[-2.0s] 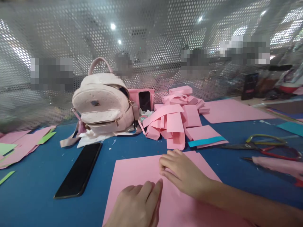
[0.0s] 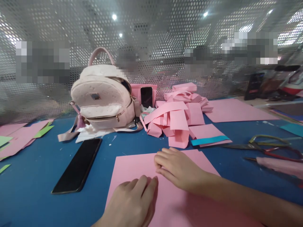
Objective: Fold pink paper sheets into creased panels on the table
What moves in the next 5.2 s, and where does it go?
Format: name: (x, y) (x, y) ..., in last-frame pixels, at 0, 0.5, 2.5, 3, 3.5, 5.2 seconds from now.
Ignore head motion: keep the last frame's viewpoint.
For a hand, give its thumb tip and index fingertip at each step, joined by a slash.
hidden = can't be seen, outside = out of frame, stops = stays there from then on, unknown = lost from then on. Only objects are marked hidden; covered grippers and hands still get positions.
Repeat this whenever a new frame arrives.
folded pink paper panel: (171, 204) (172, 206) hidden (177, 204) (175, 202) outside
left hand: (147, 191)/(157, 179) (145, 196)/(162, 179) (159, 193)/(156, 165) (153, 176)/(141, 185) (155, 176)/(145, 186) unknown

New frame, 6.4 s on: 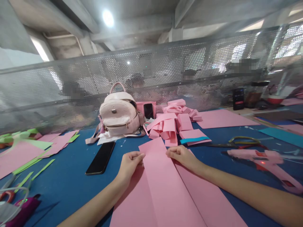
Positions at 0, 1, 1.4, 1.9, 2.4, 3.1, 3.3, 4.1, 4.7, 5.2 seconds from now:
folded pink paper panel: (167, 190) (162, 178) (161, 172) (154, 164) (143, 151) (139, 146) (139, 147) (153, 158) (160, 178) (164, 181)
left hand: (147, 154)/(143, 162) (136, 145)/(134, 152) (134, 144)/(133, 146) (126, 138)/(124, 140) (118, 136)/(114, 139) (112, 135)/(109, 136) (112, 136)/(110, 136) (132, 146)/(121, 127) (150, 204)/(151, 161) (153, 203)/(154, 170)
right hand: (164, 153)/(172, 158) (164, 158)/(175, 166) (164, 156)/(178, 161) (164, 153)/(177, 159) (164, 154)/(170, 158) (164, 154)/(169, 160) (165, 152)/(174, 157) (168, 149)/(163, 149) (172, 158)/(166, 160) (170, 169)/(160, 160)

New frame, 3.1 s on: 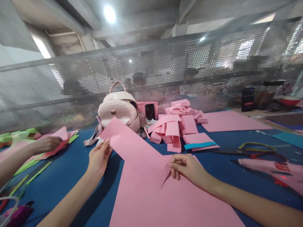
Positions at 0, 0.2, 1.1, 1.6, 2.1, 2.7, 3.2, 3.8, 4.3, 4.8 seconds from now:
folded pink paper panel: (139, 152) (139, 153) (154, 167) (162, 190) (166, 194) (165, 208) (167, 200) (173, 194) (174, 182) (170, 190)
left hand: (110, 139)/(107, 140) (110, 140)/(107, 140) (132, 153)/(120, 130) (150, 220)/(152, 169) (153, 221)/(156, 180) (153, 215)/(156, 187) (154, 219)/(165, 192) (153, 192)/(170, 177) (154, 200)/(166, 195) outside
right hand: (167, 163)/(173, 169) (168, 160)/(177, 167) (172, 157)/(165, 155) (175, 166)/(169, 168) (174, 181)/(162, 169) (181, 223)/(166, 186) (175, 219)/(170, 195) (187, 189)/(181, 184) (181, 169)/(185, 176) (176, 167)/(179, 172)

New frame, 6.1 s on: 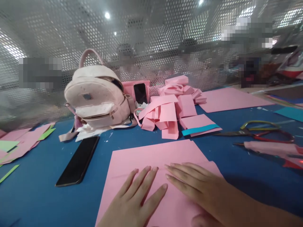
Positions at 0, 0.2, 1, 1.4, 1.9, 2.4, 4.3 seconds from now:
folded pink paper panel: (166, 199) (168, 197) (166, 191) (160, 189) (158, 194) (157, 195) (164, 200)
left hand: outside/(168, 186) (159, 212)/(168, 187) unknown
right hand: (190, 222)/(167, 179) (190, 218)/(167, 177) (185, 211)/(165, 183) (187, 215)/(165, 184) (190, 212)/(166, 187) (189, 212)/(165, 186) unknown

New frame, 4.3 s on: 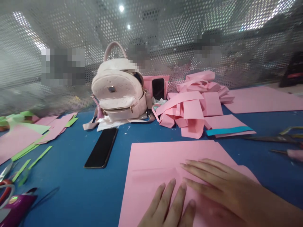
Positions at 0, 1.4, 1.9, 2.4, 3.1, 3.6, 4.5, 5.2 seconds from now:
folded pink paper panel: (189, 199) (195, 214) (196, 207) (206, 212) outside (196, 226) outside outside
left hand: (191, 218)/(193, 197) (185, 224)/(189, 196) (182, 224)/(190, 200) outside/(194, 204) (155, 190)/(155, 190) (160, 179)/(167, 181) outside/(156, 197) outside/(145, 218)

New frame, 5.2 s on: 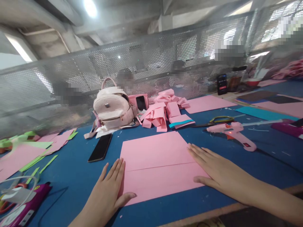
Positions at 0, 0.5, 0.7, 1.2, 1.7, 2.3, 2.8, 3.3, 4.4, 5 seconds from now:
folded pink paper panel: (162, 183) (167, 180) (163, 177) (159, 178) (157, 176) (157, 179) (163, 176) (163, 176) (154, 172) (153, 164)
left hand: (134, 193)/(128, 162) (156, 198)/(155, 160) (161, 194)/(162, 164) (138, 193)/(138, 168) (128, 191)/(128, 171) (127, 191)/(129, 171) (127, 190)/(129, 173) (140, 160)/(145, 156) (144, 155)/(143, 148) (146, 150)/(139, 152)
right hand: (193, 178)/(185, 151) (182, 189)/(172, 155) (173, 197)/(159, 162) (172, 199)/(158, 167) (139, 195)/(135, 171) (178, 186)/(167, 166) (205, 169)/(200, 164) unknown

